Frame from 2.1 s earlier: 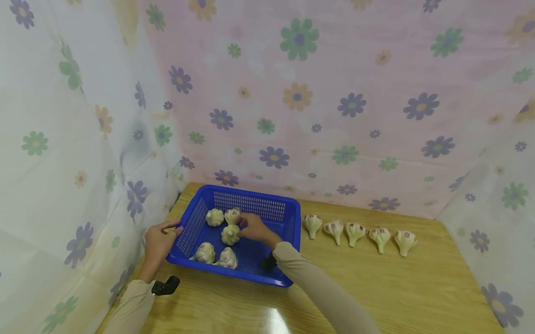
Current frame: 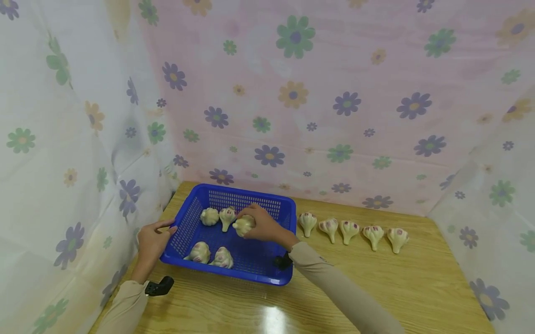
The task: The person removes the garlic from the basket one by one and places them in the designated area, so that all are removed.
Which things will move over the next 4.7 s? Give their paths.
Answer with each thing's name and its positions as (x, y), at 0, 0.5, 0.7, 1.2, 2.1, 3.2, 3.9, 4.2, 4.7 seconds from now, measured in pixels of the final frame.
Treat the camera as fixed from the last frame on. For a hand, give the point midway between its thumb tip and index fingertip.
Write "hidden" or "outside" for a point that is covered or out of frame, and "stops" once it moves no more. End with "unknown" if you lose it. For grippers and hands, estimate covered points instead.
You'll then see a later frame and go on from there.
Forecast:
white garlic bulb: (244, 225) (259, 226) (267, 226) (283, 229) (307, 231) (308, 246) stops
right hand: (244, 230) (258, 229) (266, 229) (282, 232) (306, 235) (315, 248) (312, 248) stops

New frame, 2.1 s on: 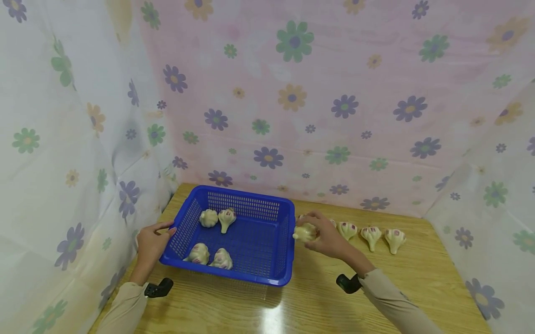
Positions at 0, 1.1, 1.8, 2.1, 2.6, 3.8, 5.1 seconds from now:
white garlic bulb: (306, 232) (306, 246) stops
right hand: (305, 236) (313, 248) (311, 249) (309, 244) (311, 245) (301, 229) (244, 244)

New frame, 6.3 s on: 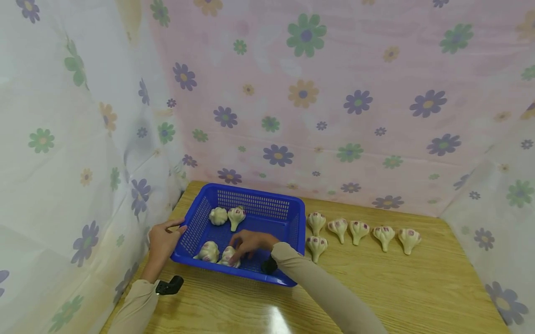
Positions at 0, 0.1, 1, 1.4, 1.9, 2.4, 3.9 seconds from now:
white garlic bulb: (231, 257) (231, 257) (241, 249) (251, 245) (265, 242) (280, 239) (318, 244)
right hand: (234, 256) (235, 256) (243, 248) (254, 243) (271, 239) (287, 236) (327, 239)

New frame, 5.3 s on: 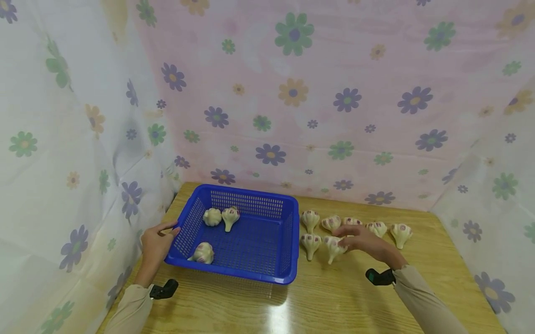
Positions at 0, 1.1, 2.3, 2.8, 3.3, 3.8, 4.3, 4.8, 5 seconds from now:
right hand: (343, 239) (343, 240) (343, 243) (345, 235) (324, 223) (296, 217) (274, 215) (254, 217) (250, 216)

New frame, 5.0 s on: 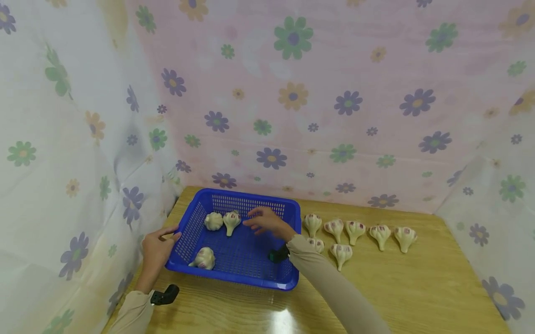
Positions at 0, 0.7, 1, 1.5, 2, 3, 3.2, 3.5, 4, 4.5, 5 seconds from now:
white garlic bulb: (232, 221) (232, 221) (231, 220) (229, 222) (234, 221) (250, 219) (255, 220) (261, 221) (271, 224) (283, 225) (293, 226)
right hand: (251, 220) (239, 217) (236, 217) (237, 220) (240, 216) (257, 215) (262, 217) (269, 218) (280, 220) (291, 221) (303, 221)

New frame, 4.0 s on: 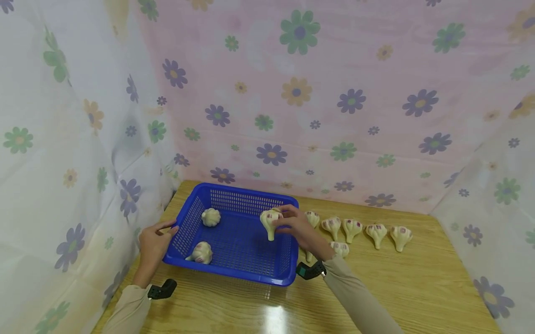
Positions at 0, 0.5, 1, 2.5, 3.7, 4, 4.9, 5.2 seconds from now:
white garlic bulb: (271, 221) (282, 222) (292, 223) (340, 237) (364, 250) (363, 253) stops
right hand: (279, 217) (290, 219) (302, 218) (354, 231) (374, 246) (373, 249) (368, 251) (369, 252)

